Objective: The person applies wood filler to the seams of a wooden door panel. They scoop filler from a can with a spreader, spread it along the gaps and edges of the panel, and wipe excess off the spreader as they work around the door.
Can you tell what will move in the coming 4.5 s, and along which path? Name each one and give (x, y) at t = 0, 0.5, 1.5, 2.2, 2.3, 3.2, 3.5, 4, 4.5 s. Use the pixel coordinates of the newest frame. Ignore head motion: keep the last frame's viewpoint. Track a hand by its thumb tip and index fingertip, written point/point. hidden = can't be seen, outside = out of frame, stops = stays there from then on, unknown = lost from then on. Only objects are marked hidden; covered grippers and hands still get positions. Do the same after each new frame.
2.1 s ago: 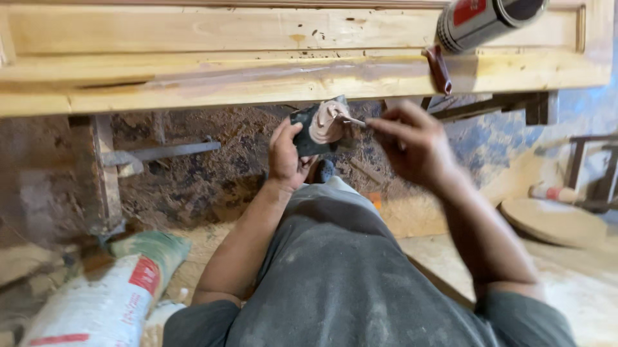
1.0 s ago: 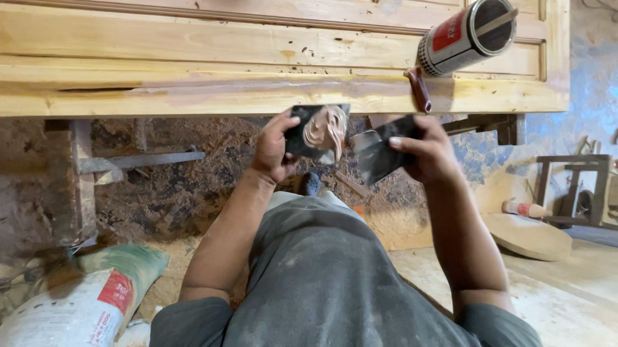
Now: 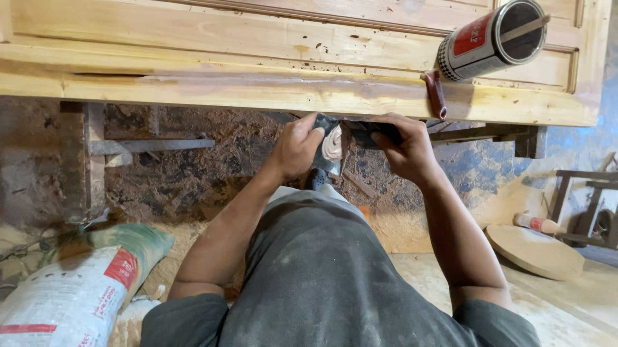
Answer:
square metal plate with filler blob: (328, 143) (327, 124) (339, 102) (329, 118) (320, 111) (340, 129) (341, 147) (330, 129) (346, 80)
dark flat metal spreader: (370, 134) (349, 142) (384, 135) (363, 134) (363, 142) (418, 119) (383, 125) (385, 132) (394, 137)
left hand: (321, 126)/(327, 136) (322, 109)/(322, 119) (318, 100)/(324, 90) (314, 107)/(323, 111) (304, 100)/(313, 103) (322, 108)/(336, 108) (331, 125)/(340, 130) (309, 115)/(314, 108) (319, 83)/(327, 72)
right hand: (375, 136)/(370, 124) (352, 145)/(345, 137) (393, 137)/(387, 128) (366, 128)/(364, 119) (367, 134)/(365, 125) (423, 116)/(425, 101) (384, 121)/(382, 114) (391, 131)/(388, 122) (404, 134)/(399, 127)

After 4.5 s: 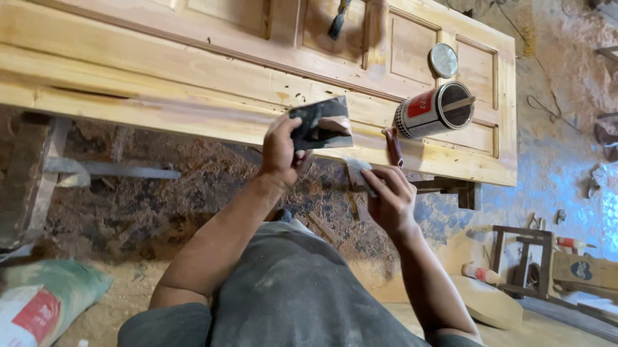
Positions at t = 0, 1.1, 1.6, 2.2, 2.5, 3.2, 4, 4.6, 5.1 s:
square metal plate with filler blob: (322, 123) (283, 143) (275, 133) (269, 98) (249, 82) (180, 85) (79, 130) (75, 151) (97, 131)
dark flat metal spreader: (361, 175) (307, 168) (314, 135) (321, 121) (326, 97) (229, 105) (153, 122) (137, 156) (92, 140)
left hand: (298, 123)/(305, 115) (265, 132)/(279, 129) (249, 130)/(260, 118) (247, 95)/(253, 94) (221, 78)/(236, 69) (155, 65)/(169, 64) (54, 120)/(64, 113) (57, 139)/(69, 137) (83, 117)/(96, 114)
right hand: (370, 174)/(366, 167) (307, 178)/(305, 171) (319, 135)/(306, 122) (324, 124)/(312, 120) (344, 97)/(337, 86) (237, 110)/(226, 97) (157, 122)/(152, 122) (151, 143)/(136, 141) (112, 138)/(94, 135)

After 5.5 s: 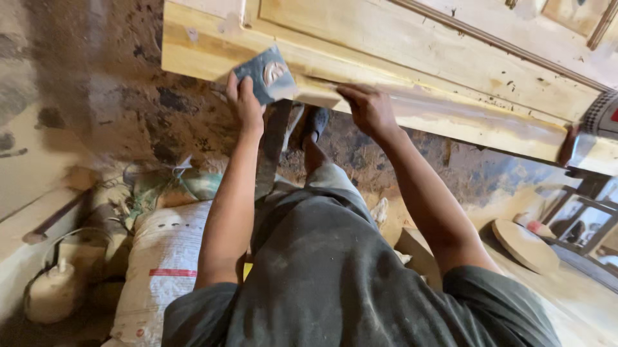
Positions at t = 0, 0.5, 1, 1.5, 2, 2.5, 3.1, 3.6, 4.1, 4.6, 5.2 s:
square metal plate with filler blob: (266, 76) (268, 115) (249, 116) (264, 120) (231, 130) (297, 99) (306, 93) (306, 109) (273, 121) (264, 133) (253, 136)
dark flat metal spreader: (334, 86) (307, 88) (340, 105) (389, 99) (263, 78) (332, 128) (360, 102) (329, 139) (349, 100) (317, 110) (288, 76)
left hand: (248, 65)/(249, 53) (248, 104)/(253, 93) (230, 109)/(231, 98) (246, 111)/(249, 102) (212, 121)/(209, 111) (278, 90)/(285, 83) (291, 88)/(297, 79) (294, 89)/(302, 85) (260, 111)/(264, 105) (251, 121)/(256, 115) (240, 122)/(244, 114)
right hand: (340, 97)/(330, 88) (326, 97)/(311, 75) (344, 101)/(333, 88) (388, 94)/(389, 88) (266, 85)/(261, 65) (330, 128)/(326, 114) (361, 111)/(354, 100) (360, 124)/(329, 136) (356, 107)/(338, 87) (344, 114)/(319, 92) (290, 80)/(284, 63)

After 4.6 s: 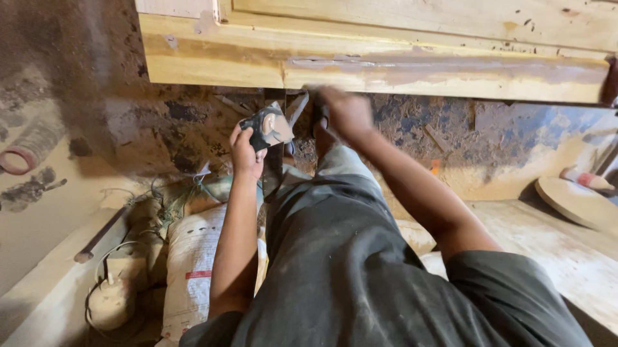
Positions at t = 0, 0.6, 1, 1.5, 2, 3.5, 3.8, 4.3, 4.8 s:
square metal plate with filler blob: (267, 127) (256, 132) (280, 100) (291, 99) (270, 115) (327, 89) (339, 70) (318, 110) (342, 138)
dark flat metal spreader: (316, 94) (280, 64) (320, 96) (325, 109) (339, 68) (373, 67) (394, 86) (358, 21) (317, 44)
left hand: (251, 118)/(255, 110) (240, 120)/(243, 112) (267, 94)/(268, 86) (275, 90)/(280, 78) (253, 108)/(256, 100) (310, 94)/(309, 86) (324, 84)/(322, 80) (304, 118)/(296, 112) (332, 150)/(323, 146)
right hand: (344, 93)/(315, 75) (282, 69)/(273, 52) (321, 106)/(319, 86) (332, 110)/(320, 112) (347, 60)/(332, 50) (380, 76)/(379, 61) (397, 77)/(385, 71) (354, 32)/(348, 44) (307, 34)/(298, 58)

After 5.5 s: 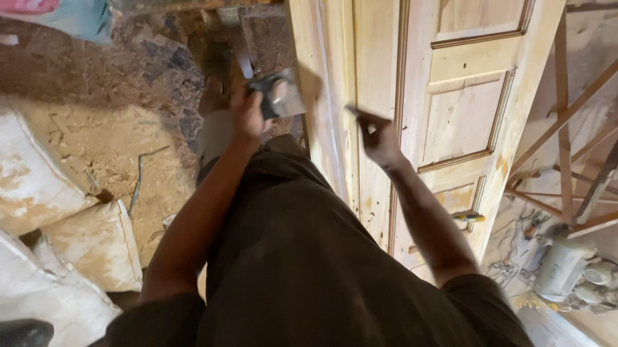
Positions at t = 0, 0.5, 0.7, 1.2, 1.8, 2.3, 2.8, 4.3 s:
square metal plate with filler blob: (275, 95) (314, 65) (282, 65) (247, 89) (269, 91) (288, 71) (210, 8) (261, 275)
dark flat metal spreader: (363, 116) (341, 120) (340, 26) (323, 86) (346, 136) (338, 132) (259, 78) (219, 324)
left hand: (262, 80)/(266, 70) (292, 60)/(297, 51) (259, 58)/(262, 45) (227, 87)/(231, 73) (250, 80)/(256, 70) (270, 52)/(278, 45) outside (272, 271)/(269, 272)
right hand: (357, 121)/(347, 110) (344, 110)/(335, 97) (340, 21)/(326, 5) (326, 77)/(301, 73) (341, 145)/(341, 130) (335, 139)/(338, 124) (253, 93)/(276, 76) (220, 332)/(228, 328)

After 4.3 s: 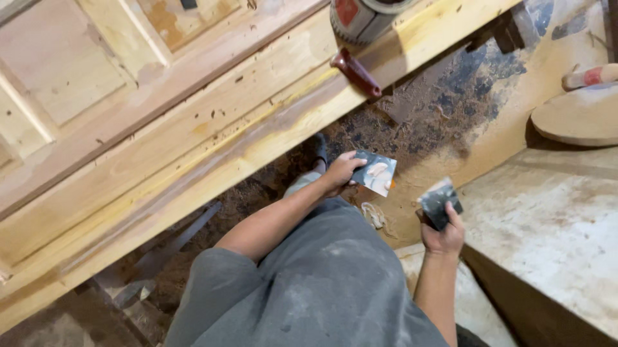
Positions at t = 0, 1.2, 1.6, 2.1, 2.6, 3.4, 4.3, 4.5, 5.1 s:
square metal plate with filler blob: (373, 172) (392, 102) (403, 100) (387, 100) (346, 126) (268, 166) (137, 118) (124, 117) (142, 162)
dark flat metal spreader: (440, 203) (461, 60) (455, 56) (443, 55) (395, 87) (306, 107) (137, 90) (126, 104) (59, 75)
left hand: (366, 160)/(371, 161) (380, 99)/(382, 98) (389, 98)/(392, 95) (374, 102)/(375, 98) (333, 132)/(335, 128) (257, 174)/(259, 169) (123, 126)/(126, 117) (111, 126)/(112, 117) (136, 177)/(134, 170)
right hand: (450, 203)/(450, 191) (466, 54)/(457, 50) (460, 49)/(448, 44) (444, 44)/(433, 41) (392, 78)/(384, 78) (299, 102)/(294, 103) (142, 77)/(131, 90) (122, 82)/(119, 107) (60, 68)/(54, 78)

